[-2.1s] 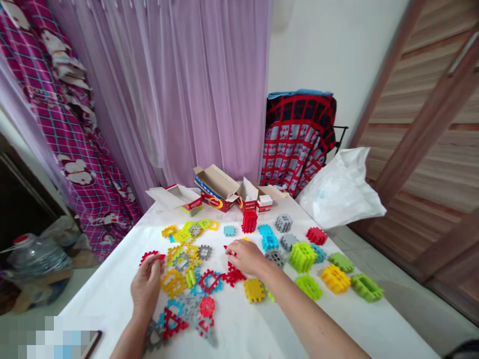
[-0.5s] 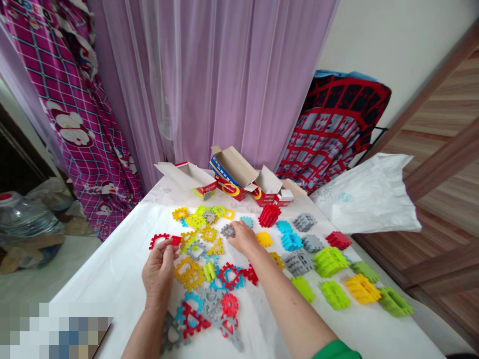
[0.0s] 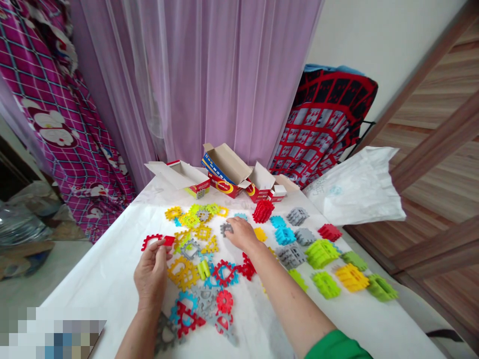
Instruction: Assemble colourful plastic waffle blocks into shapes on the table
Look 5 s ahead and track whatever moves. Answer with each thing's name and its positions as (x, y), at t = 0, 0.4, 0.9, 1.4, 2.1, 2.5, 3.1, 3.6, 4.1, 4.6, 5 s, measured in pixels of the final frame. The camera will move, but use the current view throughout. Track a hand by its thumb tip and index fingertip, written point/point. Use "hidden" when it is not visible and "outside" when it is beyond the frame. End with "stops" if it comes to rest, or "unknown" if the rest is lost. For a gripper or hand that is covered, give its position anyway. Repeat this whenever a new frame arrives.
small grey square waffle block: (226, 229) (227, 233) (238, 229) (300, 249) (298, 249) (295, 249) stops
grey square frame block: (190, 249) (190, 249) (190, 249) (190, 249) (190, 249) (190, 249) (190, 249) (192, 248) (232, 246) (247, 256) (249, 265)
long flat red piece: (169, 240) (169, 240) (168, 241) (169, 240) (169, 240) (168, 241) (167, 241) (158, 252) stops
left hand: (164, 248)/(164, 242) (164, 247)/(164, 241) (164, 247)/(163, 241) (165, 247)/(164, 241) (165, 245)/(165, 241) (165, 246)/(164, 240) (178, 250)/(176, 243) (193, 258)/(194, 256) (229, 249)/(224, 250) (242, 259)/(232, 254) (249, 269)/(239, 276)
right hand: (229, 231)/(225, 224) (225, 241)/(225, 232) (240, 239)/(235, 224) (312, 260)/(290, 237) (310, 260)/(288, 239) (311, 260)/(287, 239) (233, 267)/(222, 265) (238, 266)/(227, 265) (247, 250)/(239, 243) (259, 252)/(248, 246) (256, 282)/(250, 253)

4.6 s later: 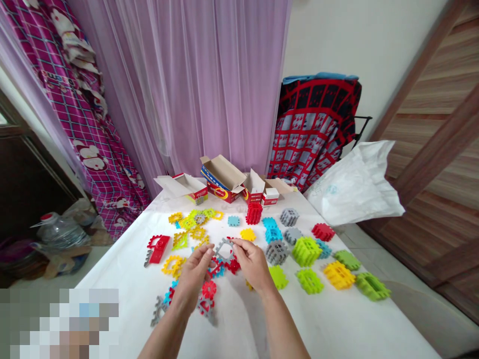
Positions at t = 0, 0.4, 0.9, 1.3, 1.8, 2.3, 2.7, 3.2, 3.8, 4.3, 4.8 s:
grey square frame block: (225, 249) (226, 257) (281, 244) (282, 243) (280, 246) (280, 245) (280, 246) (279, 248) stops
left hand: (216, 249)/(215, 248) (221, 258)/(219, 267) (218, 272)/(217, 269) (169, 278)/(169, 268) (168, 279)/(169, 269) (168, 279)/(169, 269) (169, 279)/(170, 269) (168, 278)/(169, 269) (169, 279)/(169, 268) (166, 278)/(168, 269) (150, 274)/(153, 264)
right hand: (234, 246)/(228, 242) (230, 270)/(227, 246) (280, 256)/(272, 238) (290, 252)/(277, 238) (288, 255)/(275, 241) (290, 254)/(273, 237) (292, 257)/(273, 237) (287, 255)/(270, 240) (291, 237)/(280, 226) (207, 284)/(196, 285) (219, 280)/(212, 278)

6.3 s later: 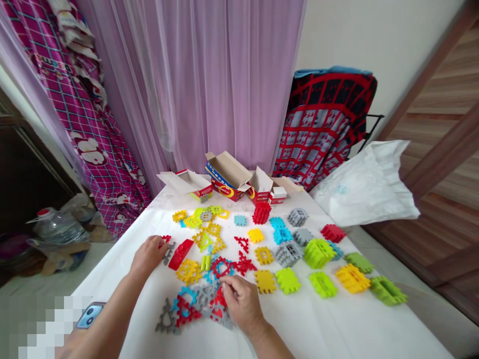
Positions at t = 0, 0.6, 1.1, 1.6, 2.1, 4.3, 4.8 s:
red arch-window waffle block: (165, 240) (157, 244) (186, 252) (211, 259) (235, 265) hidden (263, 204)
left hand: (168, 242)/(165, 249) (161, 255)/(170, 245) unknown
right hand: (227, 284)/(217, 283) (226, 284)/(217, 283) (225, 286)/(216, 283) (226, 283)/(217, 281) (240, 264)/(238, 261) unknown

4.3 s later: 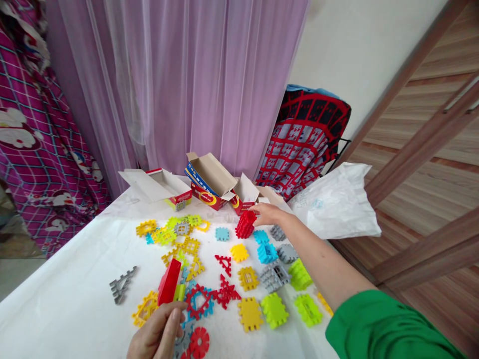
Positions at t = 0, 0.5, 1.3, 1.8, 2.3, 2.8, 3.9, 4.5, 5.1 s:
long flat red piece: (170, 281) (170, 281) (169, 281) (153, 271) (143, 270) stops
red round-hole waffle block: (199, 301) (199, 301) (199, 301) (199, 301) (201, 298) (200, 278) (203, 275) (206, 273) (231, 240)

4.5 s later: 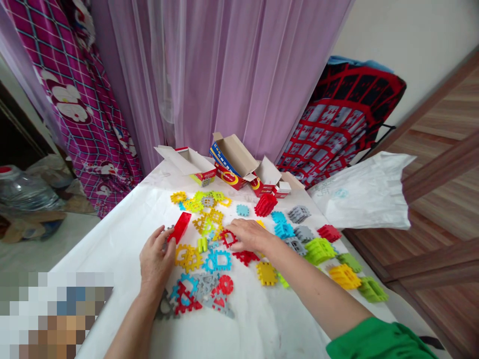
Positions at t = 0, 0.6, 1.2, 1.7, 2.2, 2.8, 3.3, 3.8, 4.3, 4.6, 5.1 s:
red round-hole waffle block: (228, 238) (250, 215) (268, 197) stops
red triangle waffle block: (185, 299) (185, 299) (185, 299) (185, 299) (185, 299) (185, 299) (185, 299) (185, 299) (185, 299) (185, 299) (192, 293)
left hand: (171, 238)/(173, 232) (171, 239)/(172, 232) (172, 239)/(172, 233) (172, 239)/(172, 233) (171, 239)/(172, 234) (171, 239)/(172, 233) (171, 239)/(172, 233) (172, 238)/(173, 233) (171, 237)/(172, 231) (163, 241)/(164, 234) (205, 302)/(194, 265)

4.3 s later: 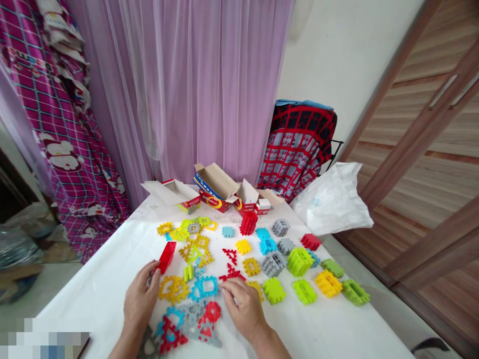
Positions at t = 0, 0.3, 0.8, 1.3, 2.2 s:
red triangle waffle block: (171, 336) (171, 336) (179, 324) (174, 284) (183, 295)
red round gear piece: (213, 311) (213, 311) (213, 305) (217, 294) (217, 294)
left hand: (157, 270)/(160, 265) (148, 275)/(151, 268) (194, 338)/(181, 298) (181, 280)/(172, 265) (169, 298)/(169, 289)
right hand: (226, 290)/(218, 289) (227, 310)/(218, 309) (219, 325)/(207, 322) (230, 322)/(218, 323) (221, 335)/(223, 351)

